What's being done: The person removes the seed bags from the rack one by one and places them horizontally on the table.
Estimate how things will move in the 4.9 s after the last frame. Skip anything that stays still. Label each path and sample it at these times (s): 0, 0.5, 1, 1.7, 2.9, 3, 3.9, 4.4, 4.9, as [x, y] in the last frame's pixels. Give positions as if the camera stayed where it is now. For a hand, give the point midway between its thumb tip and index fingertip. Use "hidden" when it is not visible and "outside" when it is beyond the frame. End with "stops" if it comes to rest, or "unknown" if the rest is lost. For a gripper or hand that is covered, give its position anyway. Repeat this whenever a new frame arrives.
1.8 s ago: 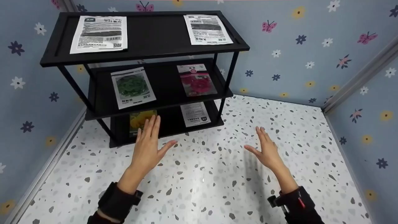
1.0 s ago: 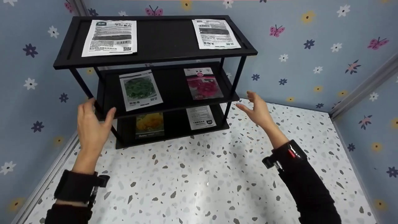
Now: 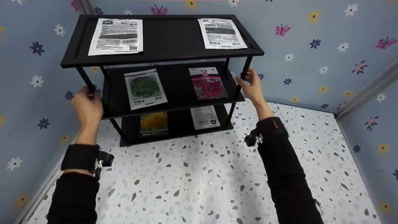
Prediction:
left hand: [93, 84] [93, 85] [93, 86] [92, 86] [92, 88] [92, 88] [95, 104] [112, 102] [103, 61]
right hand: [235, 71] [238, 70] [238, 70] [237, 71] [238, 71] [238, 71] [233, 86] [201, 87] [162, 49]

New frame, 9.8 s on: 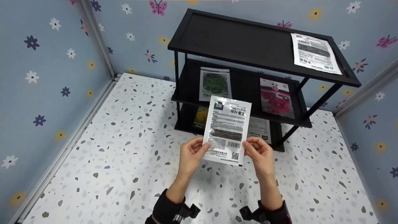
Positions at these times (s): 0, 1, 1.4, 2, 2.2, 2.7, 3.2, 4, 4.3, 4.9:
seed bag with purple leaf picture: [227, 130] [221, 144] [217, 144] [226, 147] [227, 146] [227, 147] [228, 152] [225, 157] [223, 158] [203, 155]
left hand: [205, 139] [202, 147] [207, 149] [218, 160] [219, 161] [224, 165] unknown
right hand: [242, 140] [233, 151] [228, 148] [226, 150] [227, 151] [230, 154] [230, 155] [229, 156] [229, 157] [234, 154]

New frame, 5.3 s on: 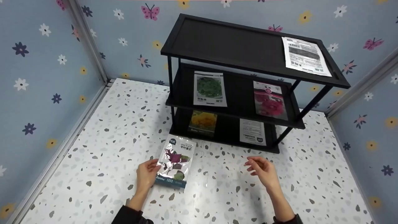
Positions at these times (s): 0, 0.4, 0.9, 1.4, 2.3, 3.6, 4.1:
seed bag with purple leaf picture: [175, 161] [156, 160] [146, 159] [147, 159] [150, 162] stops
left hand: [155, 160] [135, 159] [123, 159] [128, 156] [198, 120] [296, 51] [297, 50]
right hand: [244, 156] [254, 154] [260, 152] [268, 147] [294, 116] [324, 52] [322, 56]

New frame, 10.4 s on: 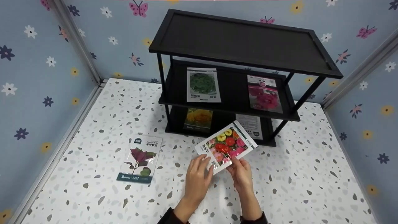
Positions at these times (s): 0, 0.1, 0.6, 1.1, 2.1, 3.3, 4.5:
seed bag with multicolored flower picture: [226, 147] [226, 148] [224, 149] [221, 150] [217, 156] [211, 150] [215, 155]
left hand: [208, 159] [202, 155] [199, 154] [198, 153] [190, 150] [202, 157] [195, 158]
right hand: [227, 151] [227, 152] [226, 153] [225, 153] [234, 157] [229, 155] [225, 160]

